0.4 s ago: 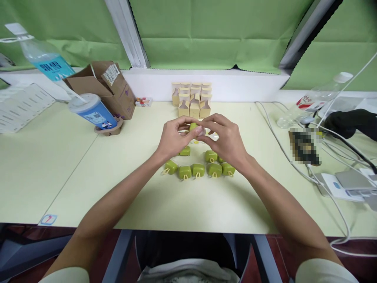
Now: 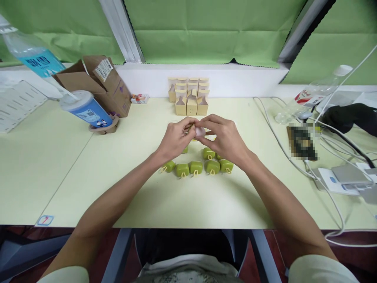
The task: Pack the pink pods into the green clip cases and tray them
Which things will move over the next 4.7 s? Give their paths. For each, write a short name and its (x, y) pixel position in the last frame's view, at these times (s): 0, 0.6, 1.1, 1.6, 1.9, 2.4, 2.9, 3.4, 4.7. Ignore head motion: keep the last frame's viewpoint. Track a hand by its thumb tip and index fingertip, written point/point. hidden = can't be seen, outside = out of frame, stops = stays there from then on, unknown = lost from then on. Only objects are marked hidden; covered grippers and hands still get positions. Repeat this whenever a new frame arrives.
green clip case: (192, 129) (200, 127) (200, 146) (197, 151) (196, 149) (192, 147) stops
green clip case: (209, 153) (209, 153) (209, 153) (209, 153) (209, 153) (209, 153) (209, 153) (207, 152) (190, 128)
pink pod: (199, 131) (210, 123) (241, 124) stops
left hand: (193, 129)/(200, 126) (206, 135)/(205, 116) (195, 149)/(205, 144) (200, 155)/(199, 148) (185, 143)/(185, 142) (174, 149)/(171, 151) (170, 146)/(170, 147) (174, 149)/(170, 149) (200, 130)/(194, 125)
right hand: (196, 135)/(191, 129) (206, 127)/(206, 118) (240, 123)/(240, 120) (235, 112)/(232, 111) (200, 147)/(194, 143) (195, 146)/(194, 152) (208, 149)/(203, 145) (207, 148)/(204, 149) (192, 136)/(185, 122)

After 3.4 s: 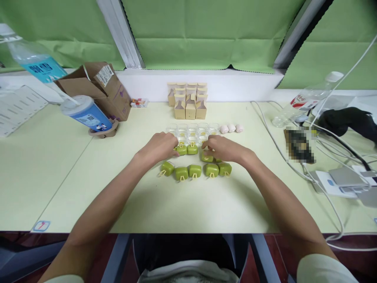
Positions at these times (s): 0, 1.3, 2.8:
green clip case: (206, 156) (189, 132) (201, 140)
pink pod: hidden (196, 134) (229, 133)
left hand: (174, 152)/(170, 152) (199, 135)/(193, 129) (206, 147)/(205, 137)
right hand: (206, 152)/(203, 152) (190, 140)/(184, 127) (227, 133)/(229, 134)

